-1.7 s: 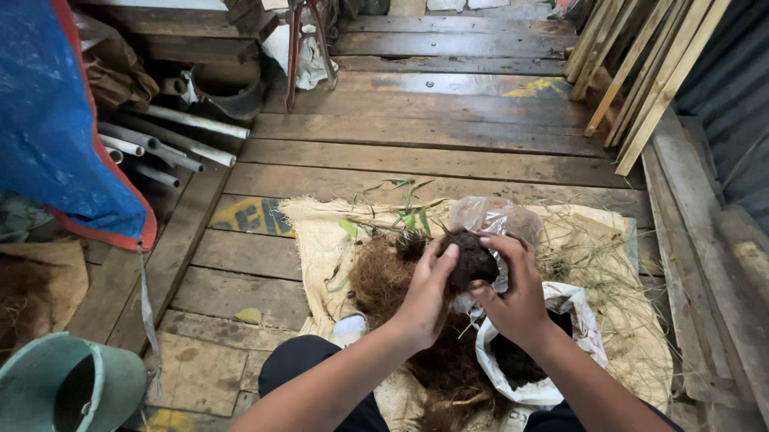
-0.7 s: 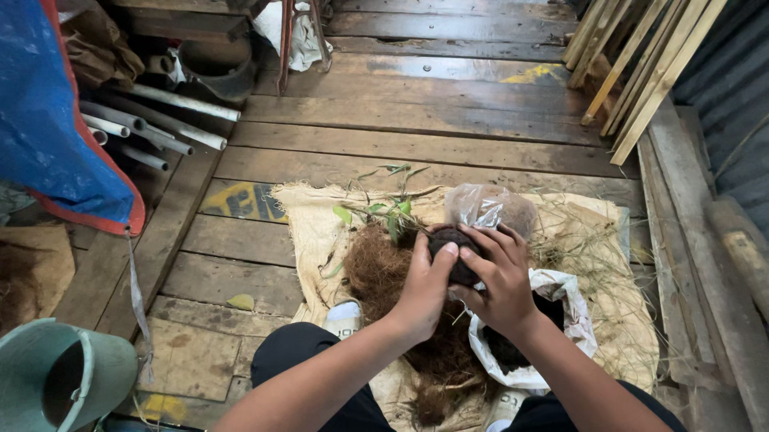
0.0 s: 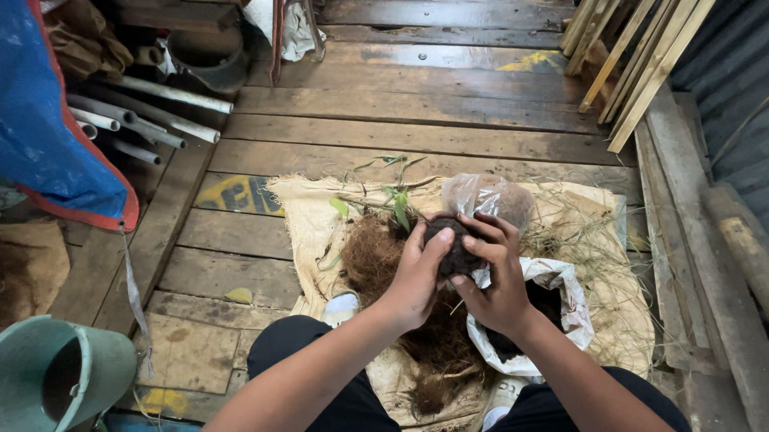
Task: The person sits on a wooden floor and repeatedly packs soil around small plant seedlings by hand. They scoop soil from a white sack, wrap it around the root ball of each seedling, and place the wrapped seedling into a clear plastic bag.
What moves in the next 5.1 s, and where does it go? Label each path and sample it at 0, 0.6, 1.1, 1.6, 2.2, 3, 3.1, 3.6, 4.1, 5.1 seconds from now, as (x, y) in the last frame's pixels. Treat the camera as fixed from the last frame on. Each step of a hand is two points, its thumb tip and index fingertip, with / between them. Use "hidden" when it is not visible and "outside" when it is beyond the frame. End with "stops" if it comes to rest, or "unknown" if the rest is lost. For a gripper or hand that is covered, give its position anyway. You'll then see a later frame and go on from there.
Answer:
dark soil ball with seedling: (453, 245) (448, 247) (454, 239) (453, 241) (460, 243) (450, 253) (445, 255) (438, 261) (462, 272) (451, 278)
left hand: (446, 231)/(452, 222) (449, 239)/(448, 225) (467, 251)/(458, 222) (452, 242)/(454, 226) (463, 244)/(462, 230) (434, 222)/(449, 223) (422, 214)/(445, 222) (403, 212)/(437, 233) (420, 243)/(478, 247) (362, 254)/(396, 179)
right hand: (449, 272)/(467, 240) (455, 272)/(473, 240) (478, 256)/(483, 232) (475, 263)/(478, 232) (463, 279)/(480, 228) (437, 290)/(457, 243) (434, 291)/(453, 245) (433, 296)/(439, 257) (507, 252)/(479, 211) (474, 248)/(457, 245)

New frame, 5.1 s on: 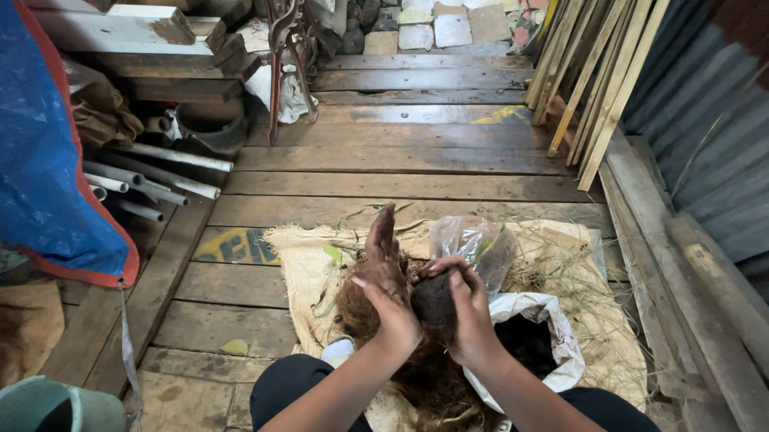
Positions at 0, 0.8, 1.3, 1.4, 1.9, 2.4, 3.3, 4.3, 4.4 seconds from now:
dark soil ball with seedling: (435, 301) (435, 317) (438, 319) (444, 318) (447, 320) (441, 320) (448, 310) (414, 277) (412, 282)
left hand: (352, 279)/(381, 214) (394, 346)/(415, 248) (426, 305)/(408, 238) (443, 304)/(425, 245) (413, 318)/(427, 245) (395, 313)/(389, 252) (429, 275)/(457, 276) (387, 250)/(410, 252) (400, 249)/(407, 252)
right hand: (453, 272)/(439, 271) (453, 290)/(421, 269) (456, 304)/(429, 282) (451, 304)/(431, 285) (453, 310)/(435, 270) (418, 320)/(422, 304) (456, 268)/(458, 251) (448, 276)/(439, 257) (441, 289)/(436, 265)

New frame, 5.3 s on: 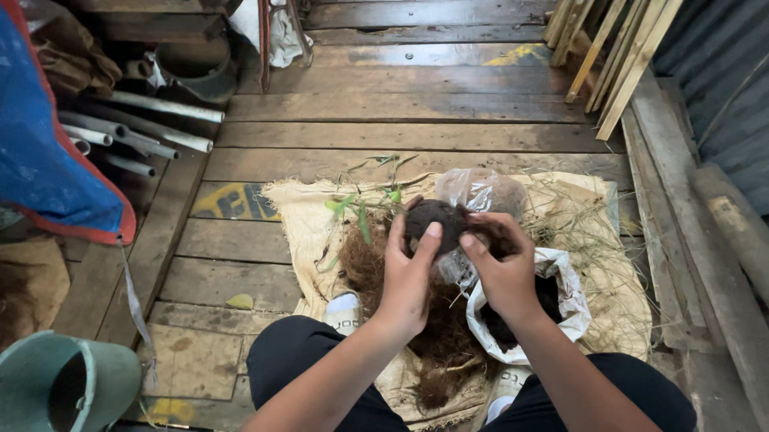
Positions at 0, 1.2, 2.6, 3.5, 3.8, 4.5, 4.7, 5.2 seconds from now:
dark soil ball with seedling: (434, 226) (419, 260) (427, 270) (427, 237) (425, 239) (436, 251) (436, 245) (447, 237)
left hand: (435, 224)/(427, 202) (380, 216)/(416, 237) (396, 226)/(426, 244) (399, 221)/(423, 217) (409, 228)/(417, 210) (426, 240)/(437, 225) (422, 236)/(431, 220) (458, 267)/(442, 208)
right hand: (464, 238)/(471, 222) (432, 291)/(457, 216) (434, 290)/(459, 227) (454, 264)/(456, 245) (440, 273)/(450, 264) (437, 286)/(440, 283) (443, 277)/(445, 268) (467, 265)/(482, 229)

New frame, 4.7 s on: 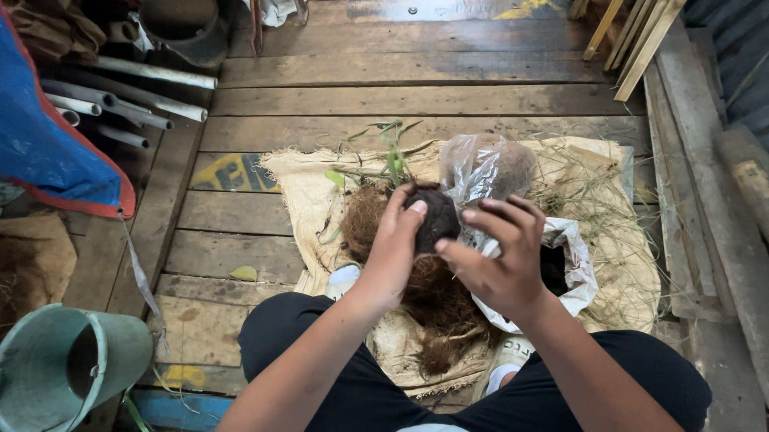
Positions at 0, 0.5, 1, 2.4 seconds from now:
dark soil ball with seedling: (433, 218) (443, 211) (428, 225) (445, 228)
left hand: (418, 209)/(427, 192) (455, 244)/(439, 179) (448, 253)/(424, 184) (441, 240)/(447, 196)
right hand: (439, 252)/(441, 244) (465, 241)/(481, 202) (457, 270)/(454, 219) (440, 269)/(463, 212)

